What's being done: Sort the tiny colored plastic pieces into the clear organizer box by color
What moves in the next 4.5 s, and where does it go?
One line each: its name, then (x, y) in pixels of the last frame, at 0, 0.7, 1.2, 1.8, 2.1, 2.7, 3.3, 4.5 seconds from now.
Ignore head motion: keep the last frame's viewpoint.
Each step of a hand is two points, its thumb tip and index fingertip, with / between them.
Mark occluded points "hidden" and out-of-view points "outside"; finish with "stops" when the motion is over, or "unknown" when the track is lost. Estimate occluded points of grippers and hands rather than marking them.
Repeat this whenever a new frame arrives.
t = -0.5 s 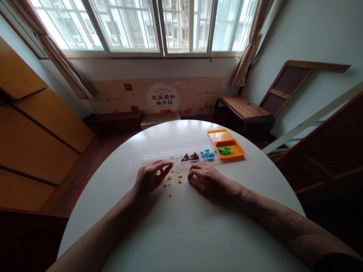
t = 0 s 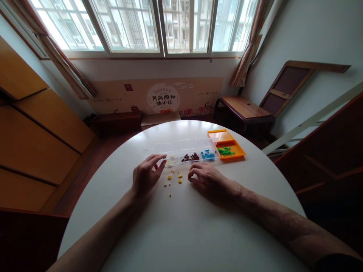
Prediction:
tiny white plastic piece: hidden (188, 178) (185, 176) (163, 160) hidden hidden hidden hidden
left hand: (164, 161)/(165, 157) (187, 180)/(188, 180) (183, 177)/(183, 178) (162, 162)/(162, 162) (166, 170)/(166, 171) (166, 177)/(170, 180) (165, 178)/(166, 179) (166, 172)/(166, 173)

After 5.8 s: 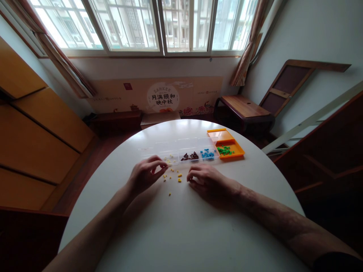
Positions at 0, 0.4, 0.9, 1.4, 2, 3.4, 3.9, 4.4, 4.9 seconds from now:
tiny pale plastic piece: (164, 181) (164, 181) (164, 181) (167, 177) (165, 160) hidden hidden hidden hidden
tiny white plastic piece: hidden hidden hidden hidden hidden (187, 175) (177, 165) (163, 156) hidden
left hand: (166, 167)/(166, 169) (164, 162)/(164, 163) (162, 181)/(162, 180) (164, 178)/(165, 180) (163, 161)/(163, 161) (185, 177)/(187, 178) (175, 168)/(175, 167) (162, 158)/(163, 157) (161, 180)/(163, 176)
right hand: (192, 183)/(191, 184) (191, 181)/(183, 175) (190, 181)/(180, 175) (190, 178)/(188, 181) (190, 178)/(190, 178) (188, 177)/(189, 177) (191, 174)/(192, 179) stops

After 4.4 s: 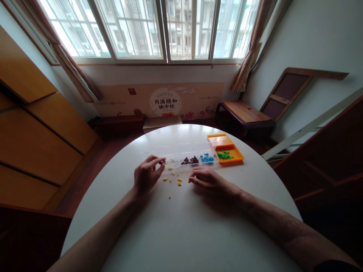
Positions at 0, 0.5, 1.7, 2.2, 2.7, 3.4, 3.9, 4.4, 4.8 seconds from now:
yellow plastic brick: (165, 179) (165, 179) (148, 163) hidden hidden hidden hidden hidden hidden
tiny yellow plastic piece: (170, 181) (170, 181) (170, 181) (170, 181) (170, 181) (169, 179) (153, 167) hidden hidden
left hand: (164, 161)/(165, 160) (162, 183)/(165, 179) (146, 164)/(147, 164) (150, 171)/(152, 171) (161, 175)/(161, 173) (166, 179)/(167, 182) (151, 167)/(153, 167) (163, 181)/(164, 179) (160, 176)/(160, 179)

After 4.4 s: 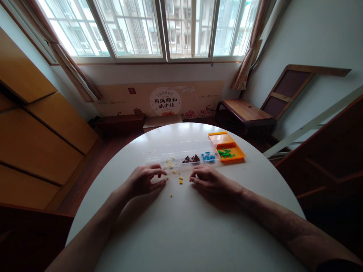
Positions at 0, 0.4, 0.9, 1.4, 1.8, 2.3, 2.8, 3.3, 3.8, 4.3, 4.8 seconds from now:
tiny yellow plastic piece: (168, 179) (164, 174) (154, 165) hidden hidden hidden hidden hidden hidden hidden hidden
yellow plastic brick: (180, 178) (180, 178) (180, 178) (179, 179) (176, 178) (150, 162) stops
yellow plastic brick: (181, 183) (181, 183) (181, 183) (181, 183) (181, 183) (181, 183) (183, 185) (182, 185) (182, 186) (182, 189) (181, 191)
left hand: (164, 179)/(166, 177) (161, 174)/(162, 177) (152, 165)/(152, 164) (175, 181)/(179, 178) (174, 179)/(174, 180) (149, 162)/(149, 163) (174, 182)/(175, 181) (177, 183)/(178, 185) (179, 185)/(180, 184) (181, 187)/(181, 185) (179, 183)/(178, 185)
right hand: (192, 181)/(192, 183) (192, 181)/(191, 182) (191, 186)/(182, 178) (189, 186)/(181, 181) (189, 185)/(183, 182) (190, 192)/(182, 186) (191, 187)/(186, 186) stops

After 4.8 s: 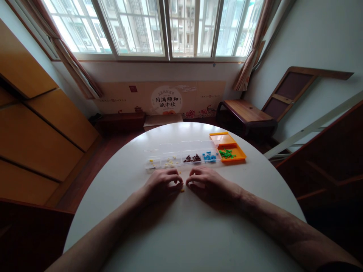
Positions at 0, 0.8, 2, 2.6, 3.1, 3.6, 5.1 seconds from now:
yellow plastic piece: (182, 183) (152, 162) hidden hidden hidden hidden hidden
yellow plastic brick: (182, 190) (182, 190) (156, 162) hidden hidden hidden hidden
tiny yellow plastic stud: (172, 195) (172, 195) (172, 195) (172, 195) (173, 195) (153, 161) hidden
left hand: (181, 182)/(180, 184) (151, 161)/(151, 161) (156, 161)/(155, 163) (160, 169)/(160, 170) (173, 197)/(171, 197) (154, 161)/(152, 163) (171, 171)/(173, 173)

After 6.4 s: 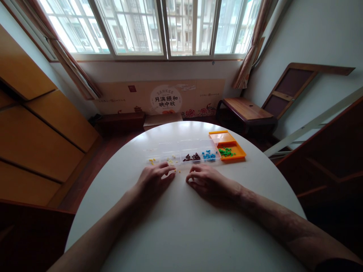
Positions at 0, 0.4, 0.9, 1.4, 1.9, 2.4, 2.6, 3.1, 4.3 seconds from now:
small yellow plastic piece: (175, 172) (175, 171) (153, 157) hidden hidden hidden hidden hidden hidden
tiny yellow plastic piece: (179, 172) (179, 172) (179, 172) (179, 172) (180, 172) (173, 167) (156, 158) hidden hidden
left hand: (173, 172)/(176, 171) (172, 173)/(173, 175) (152, 157)/(151, 159) (160, 162)/(161, 162) (176, 174)/(180, 173) (170, 168)/(170, 170) (155, 159)/(154, 160) (156, 161)/(153, 159) (159, 166)/(157, 168)
right hand: (192, 183)/(189, 183) (192, 183)/(189, 183) (192, 183)/(189, 184) (192, 183)/(188, 183) (191, 184)/(188, 183) (191, 183)/(188, 183) (191, 184)/(188, 184) (192, 183)/(188, 183) (238, 147)/(237, 144)

